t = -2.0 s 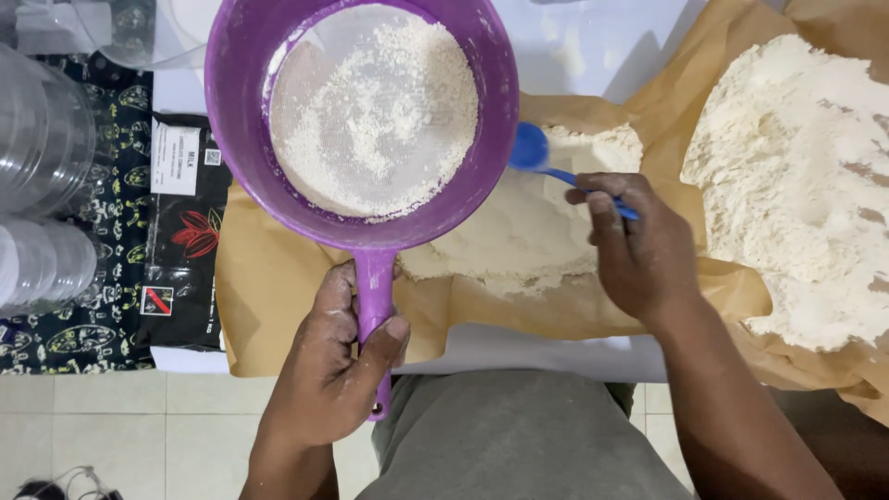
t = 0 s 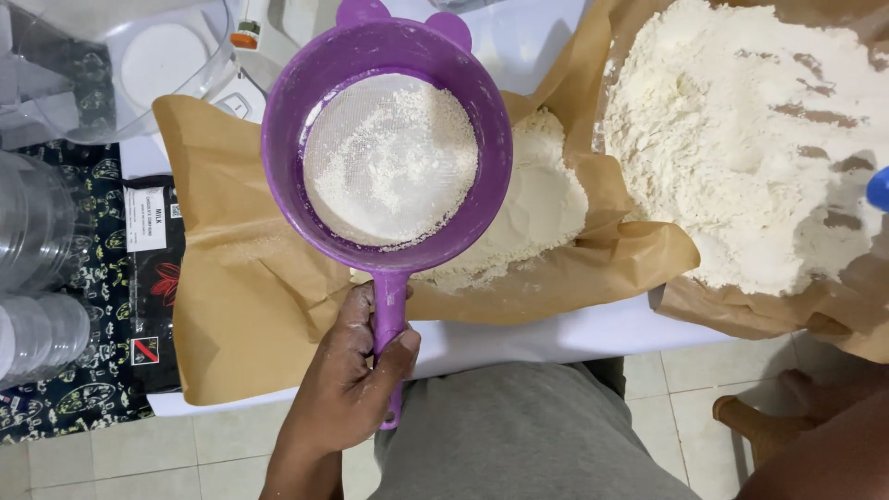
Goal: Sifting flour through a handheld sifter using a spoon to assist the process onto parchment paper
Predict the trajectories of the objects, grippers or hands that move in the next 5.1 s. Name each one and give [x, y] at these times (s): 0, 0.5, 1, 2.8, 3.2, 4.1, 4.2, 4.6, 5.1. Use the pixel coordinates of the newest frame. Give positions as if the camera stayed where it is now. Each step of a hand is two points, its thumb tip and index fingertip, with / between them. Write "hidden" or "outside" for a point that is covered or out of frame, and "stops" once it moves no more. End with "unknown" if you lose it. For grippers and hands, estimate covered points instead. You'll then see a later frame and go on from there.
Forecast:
purple handheld sifter: [388, 150] [383, 151] [385, 154] [600, 150] [583, 153] [527, 177] [525, 173] [510, 179] [478, 187]
blue plastic spoon: hidden hidden [862, 223] hidden hidden [634, 110] [640, 98] [636, 149] [581, 173]
left hand: [408, 334]/[408, 298] [404, 334]/[404, 302] [405, 335]/[407, 301] [561, 318]/[546, 301] [548, 333]/[535, 311] [506, 343]/[500, 324] [504, 342]/[498, 322] [491, 352]/[484, 329] [460, 349]/[479, 315]

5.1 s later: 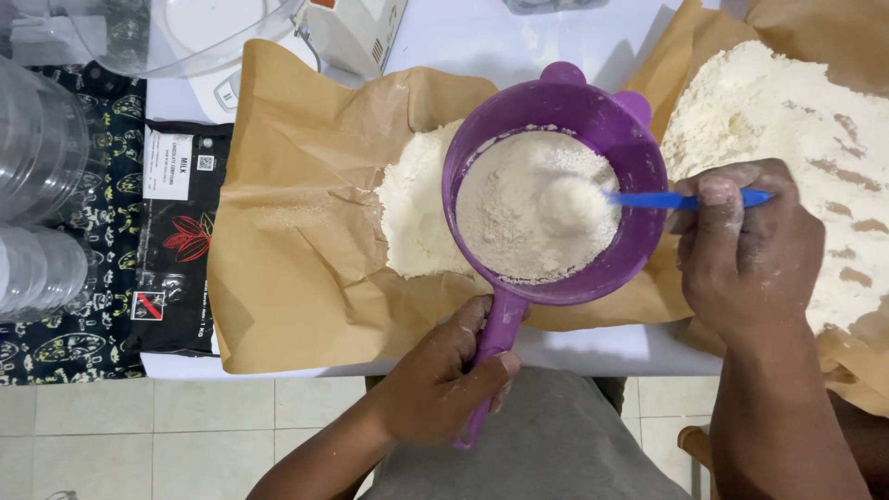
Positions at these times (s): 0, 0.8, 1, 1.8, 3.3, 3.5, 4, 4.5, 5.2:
purple handheld sifter: [551, 197] [560, 180] [549, 190] [540, 208] [521, 218] [498, 188] [503, 167] [530, 167] [537, 169]
blue plastic spoon: [653, 200] [665, 187] [651, 240] [640, 203] [560, 286] [636, 207] [547, 243] [575, 167] [632, 162]
left hand: [514, 357]/[527, 325] [518, 354]/[530, 314] [519, 359]/[527, 321] [507, 380]/[518, 333] [492, 376]/[504, 343] [480, 356]/[498, 310] [492, 332]/[498, 306] [506, 345]/[512, 304] [515, 348]/[517, 309]
right hand: [721, 171]/[703, 184] [762, 240]/[719, 219] [752, 262]/[708, 251] [711, 235]/[682, 227] [627, 308]/[599, 295] [701, 243]/[658, 241] [609, 255]/[591, 261] [630, 222]/[603, 195] [699, 208]/[679, 182]

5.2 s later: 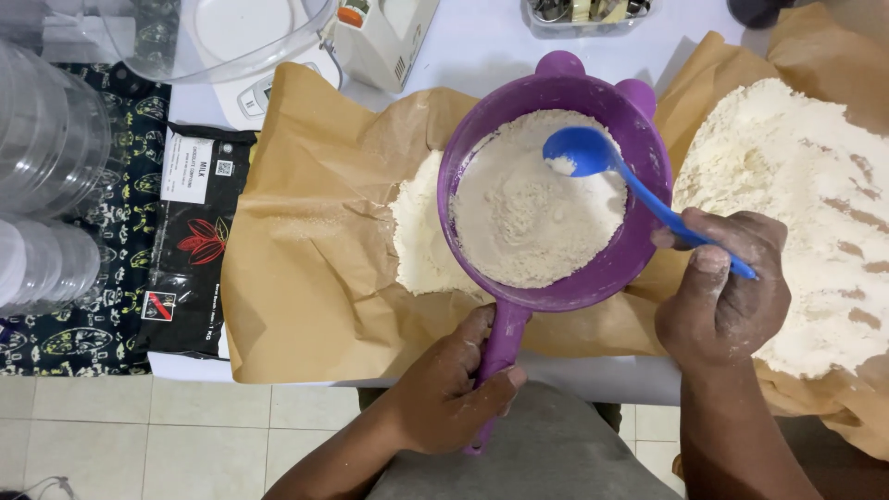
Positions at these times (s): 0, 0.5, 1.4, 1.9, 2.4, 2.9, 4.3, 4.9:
purple handheld sifter: [551, 197] [550, 196] [548, 197] [556, 205] [557, 206] [548, 196] [525, 188] [515, 188]
blue plastic spoon: [647, 199] [664, 214] [631, 211] [610, 216] [565, 202] [564, 228] [612, 201] [599, 222]
right hand: [712, 250]/[693, 221] [732, 262]/[706, 240] [689, 242]/[665, 231] [684, 245]/[649, 234] [603, 224]/[592, 219] [628, 252]/[617, 247] [677, 250]/[657, 238] [660, 249]/[683, 267]

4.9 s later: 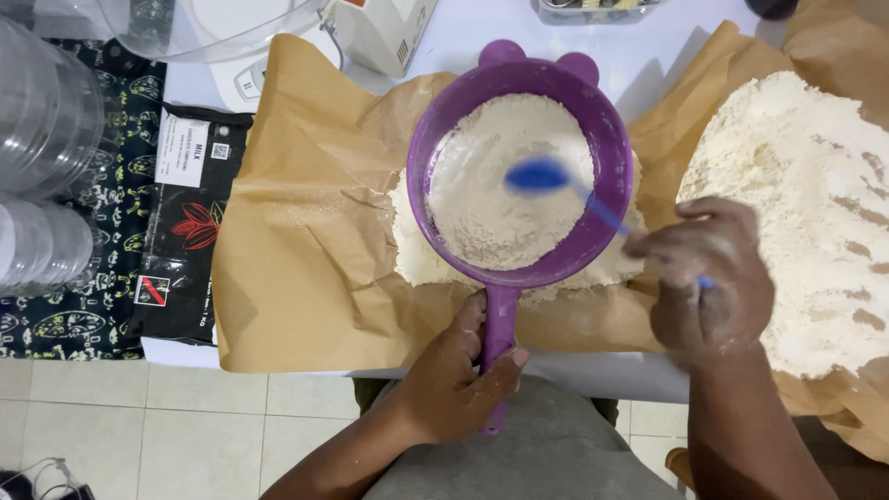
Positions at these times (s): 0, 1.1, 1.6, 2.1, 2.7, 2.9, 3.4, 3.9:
purple handheld sifter: [518, 178] [523, 182] [530, 190] [543, 199] [527, 188] [546, 199] [525, 188] [493, 176]
blue plastic spoon: [604, 214] [601, 189] [580, 211] [587, 138] [628, 134] [571, 147] [619, 156] [573, 234]
left hand: [522, 352]/[518, 322] [522, 358]/[530, 316] [520, 364]/[527, 327] [523, 371]/[530, 331] [515, 358]/[525, 322] [524, 364]/[531, 332] [516, 356]/[524, 309] [505, 341]/[510, 317]
right hand: [666, 243]/[691, 262] [606, 207]/[613, 221] [597, 185]/[584, 204] [642, 64]/[593, 121] [689, 96]/[647, 126] [611, 136]/[597, 141] [635, 196]/[630, 182] [599, 261]/[585, 262]

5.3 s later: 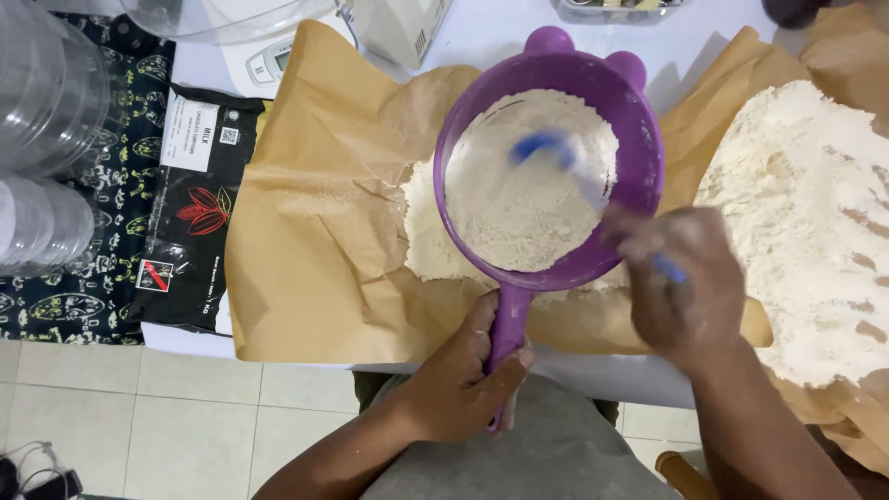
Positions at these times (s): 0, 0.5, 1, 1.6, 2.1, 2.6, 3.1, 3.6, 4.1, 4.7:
purple handheld sifter: [546, 176] [536, 171] [538, 179] [536, 173] [546, 173] [576, 163] [573, 171] [549, 160] [555, 172] [524, 154]
blue plastic spoon: [594, 196] [637, 221] [663, 188] [596, 232] [541, 230] [561, 234] [555, 202] [606, 171] [539, 234] [593, 209]
left hand: [528, 354]/[535, 302] [528, 347]/[532, 312] [526, 352]/[536, 319] [524, 345]/[536, 303] [526, 350]/[534, 311] [543, 350]/[553, 301] [541, 348]/[547, 309] [534, 335]/[541, 293] [533, 341]/[545, 301] [520, 325]/[527, 296]
right hand: [641, 249]/[618, 218] [689, 254]/[667, 258] [711, 203]/[682, 218] [672, 233]/[666, 264] [587, 255]/[560, 244] [597, 270]/[582, 253] [596, 244]/[568, 225] [641, 213]/[607, 194] [590, 269]/[565, 258] [624, 256]/[601, 246]

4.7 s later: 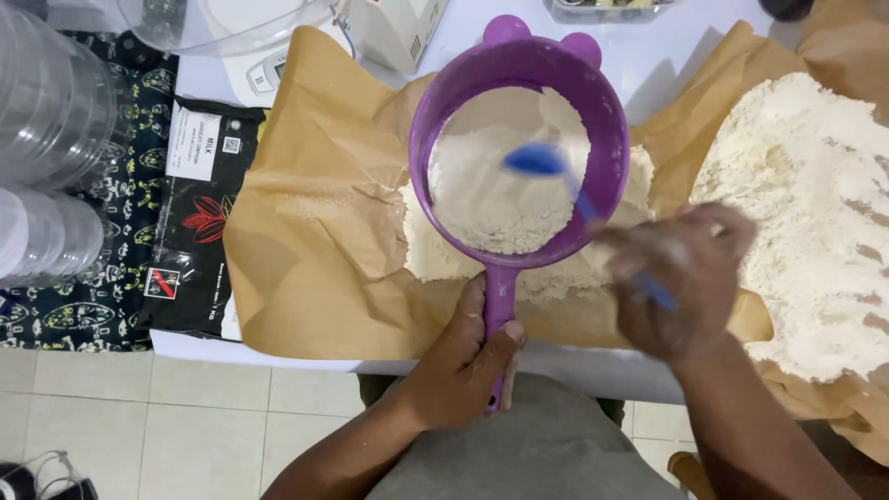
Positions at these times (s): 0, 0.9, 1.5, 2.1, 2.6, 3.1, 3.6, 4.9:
purple handheld sifter: [517, 158] [511, 156] [527, 168] [541, 175] [540, 183] [529, 187] [540, 190] [546, 192]
blue plastic spoon: [586, 210] [587, 213] [600, 235] [618, 224] [623, 171] [590, 203] [628, 151] [627, 130]
left hand: [517, 326]/[524, 297] [519, 332]/[526, 302] [529, 339]/[526, 322] [533, 339]/[528, 337] [537, 354]/[531, 349] stops
right hand: [618, 256]/[595, 246] [615, 273]/[599, 249] [626, 256]/[602, 254] [647, 265]/[617, 262] [636, 231]/[611, 211] [605, 238]/[583, 212] [657, 198]/[632, 168] [649, 157]/[621, 146]

